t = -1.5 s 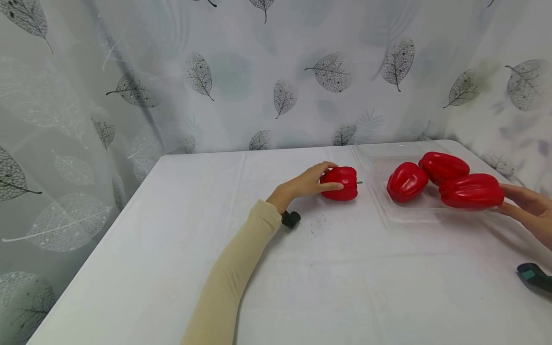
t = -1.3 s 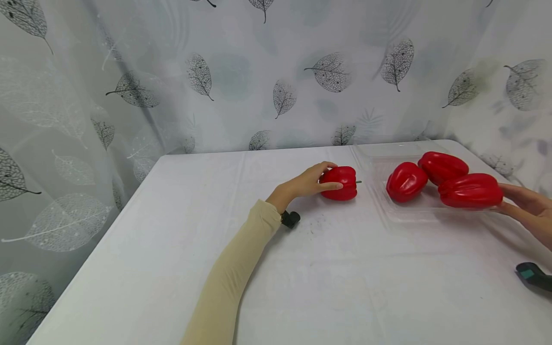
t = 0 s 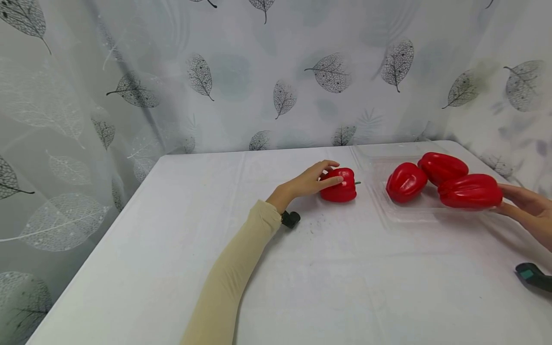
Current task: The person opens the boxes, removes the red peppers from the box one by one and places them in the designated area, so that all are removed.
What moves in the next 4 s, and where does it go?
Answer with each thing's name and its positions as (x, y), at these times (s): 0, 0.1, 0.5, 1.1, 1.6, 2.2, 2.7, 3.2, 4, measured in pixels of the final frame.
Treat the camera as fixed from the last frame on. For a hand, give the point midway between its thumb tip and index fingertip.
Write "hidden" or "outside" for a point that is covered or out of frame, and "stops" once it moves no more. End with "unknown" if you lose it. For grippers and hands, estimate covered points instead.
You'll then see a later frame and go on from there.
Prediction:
left hand: (342, 172) (343, 172) (345, 171) (351, 171) (354, 171) (364, 173) (378, 174) (390, 175) (418, 181)

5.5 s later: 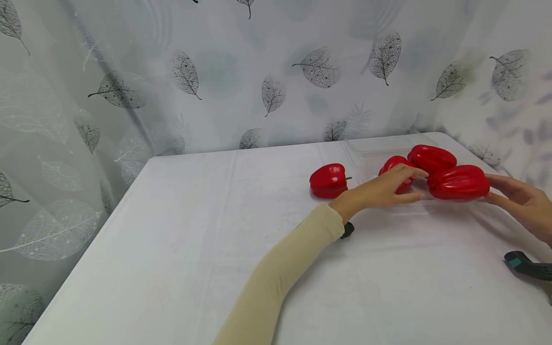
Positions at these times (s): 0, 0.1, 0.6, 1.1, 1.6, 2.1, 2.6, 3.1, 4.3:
left hand: (426, 189) (426, 189) (433, 190) (440, 187) (446, 182) (450, 185) (451, 185) (451, 185) (447, 182)

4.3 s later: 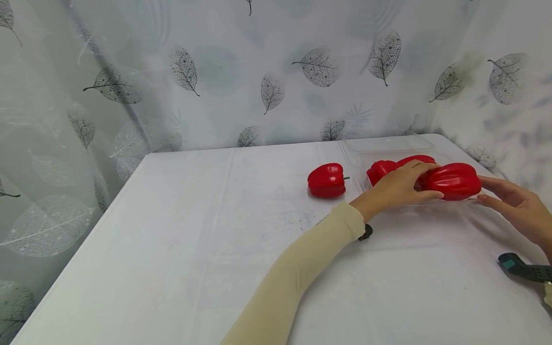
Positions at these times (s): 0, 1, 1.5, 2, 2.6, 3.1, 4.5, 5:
red bell pepper: (451, 181) (454, 181) (459, 184) (459, 190) (454, 192) (444, 191) (426, 191) (426, 195)
left hand: (444, 183) (442, 183) (444, 187) (444, 191) (441, 193) (431, 191) (412, 193) (411, 195)
right hand: (479, 184) (481, 185) (483, 187) (482, 189) (478, 190) (474, 190) (470, 193) (470, 192)

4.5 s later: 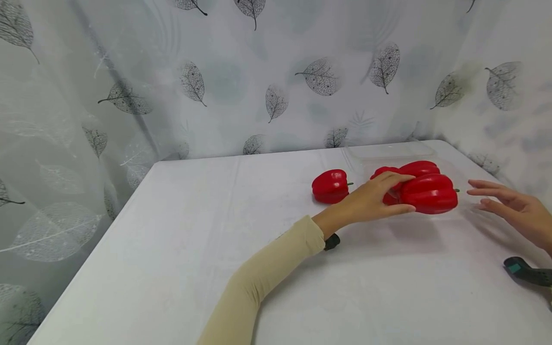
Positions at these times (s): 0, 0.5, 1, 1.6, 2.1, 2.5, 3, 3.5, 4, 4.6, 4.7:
red bell pepper: (428, 194) (427, 197) (425, 201) (416, 206) (403, 207) (395, 207) (388, 211) (377, 210) (363, 210) (353, 213) (352, 213)
left hand: (414, 196) (413, 198) (411, 202) (402, 205) (392, 206) (384, 207) (378, 210) (367, 212) (352, 210) (343, 209) (342, 209)

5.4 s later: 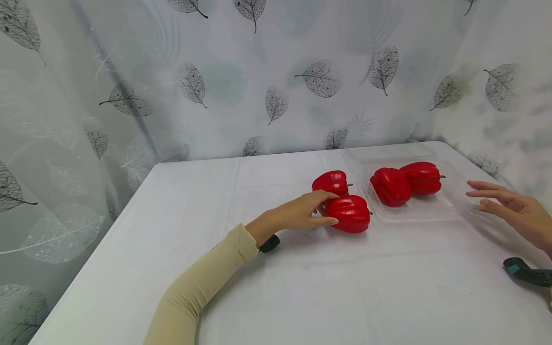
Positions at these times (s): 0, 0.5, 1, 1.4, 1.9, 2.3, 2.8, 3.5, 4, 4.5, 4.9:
left hand: (339, 212) (338, 212) (337, 211) (334, 208) (333, 207) (334, 207) (334, 204) (335, 202) (339, 201) (342, 201) (346, 201)

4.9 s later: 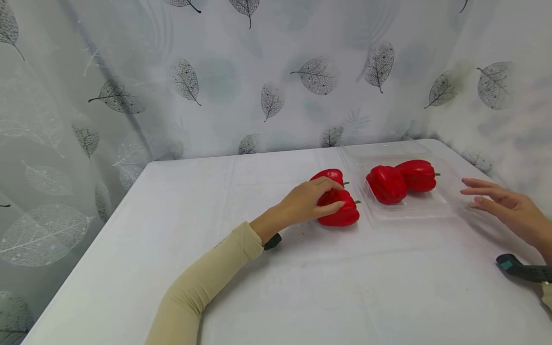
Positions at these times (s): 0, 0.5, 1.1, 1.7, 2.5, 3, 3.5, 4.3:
left hand: (343, 199) (352, 198) (364, 197) (376, 197) (385, 190) (388, 188) (387, 186) (386, 182)

